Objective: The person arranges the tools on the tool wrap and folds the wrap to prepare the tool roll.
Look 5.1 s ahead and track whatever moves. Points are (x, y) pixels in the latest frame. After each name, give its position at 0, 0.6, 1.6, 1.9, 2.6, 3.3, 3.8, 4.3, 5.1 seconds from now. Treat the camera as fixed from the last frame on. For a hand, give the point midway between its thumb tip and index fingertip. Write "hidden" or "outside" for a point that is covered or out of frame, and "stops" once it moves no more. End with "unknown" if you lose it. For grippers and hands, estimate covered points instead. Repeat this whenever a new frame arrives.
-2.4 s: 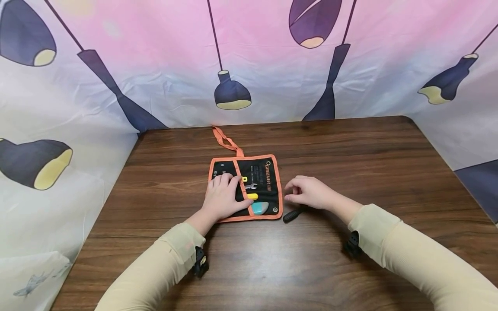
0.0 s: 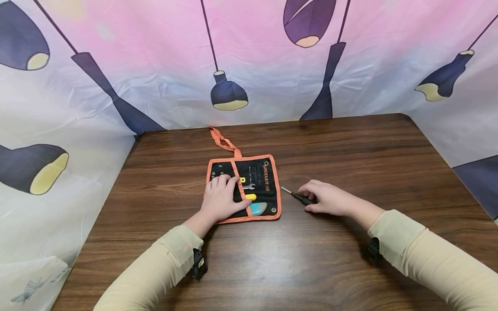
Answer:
black-handled screwdriver: (302, 199) (299, 190) (291, 180) (284, 179) (274, 174) (269, 171) (264, 172) (261, 171) (257, 173)
left hand: (238, 190) (238, 189) (238, 190) (238, 190) (238, 188) (238, 180) stops
right hand: (296, 202) (298, 192) (288, 183) (280, 180) (270, 176) (264, 173) (260, 174) (257, 173) (251, 174)

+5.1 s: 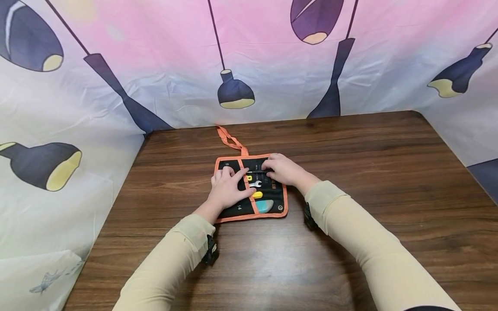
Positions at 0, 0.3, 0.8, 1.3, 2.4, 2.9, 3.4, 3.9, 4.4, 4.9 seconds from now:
black-handled screwdriver: (263, 172) (263, 171) (266, 171) (266, 170) (253, 171) (253, 171) (250, 171) stops
right hand: (258, 173) (258, 172) (263, 171) (264, 169) (247, 172) (252, 171) (246, 171) stops

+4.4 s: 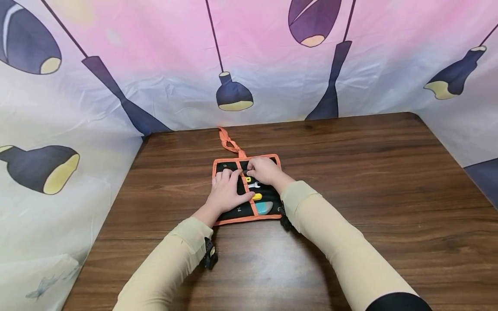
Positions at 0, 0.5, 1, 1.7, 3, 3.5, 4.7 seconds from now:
left hand: (241, 182) (242, 182) (243, 183) (244, 183) (236, 204) (234, 218) (228, 214)
right hand: (241, 173) (242, 173) (243, 174) (245, 173) (260, 204) (265, 214) (260, 213)

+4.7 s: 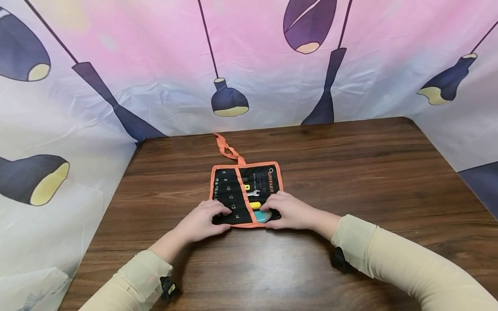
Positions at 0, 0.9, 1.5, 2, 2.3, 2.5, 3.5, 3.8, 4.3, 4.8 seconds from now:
left hand: (224, 222) (222, 208) (223, 196) (224, 195) (226, 200) (226, 201) (226, 202) (227, 201) stops
right hand: (257, 220) (254, 207) (253, 191) (253, 187) (252, 186) (251, 187) (252, 197) stops

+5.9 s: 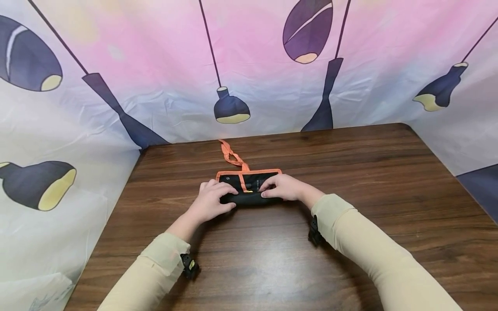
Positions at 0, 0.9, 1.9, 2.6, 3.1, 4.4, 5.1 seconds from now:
left hand: (230, 200) (232, 199) (234, 204) (235, 199) (234, 196) (236, 186) (238, 184)
right hand: (255, 194) (255, 193) (259, 203) (257, 199) (257, 195) (258, 184) (257, 187)

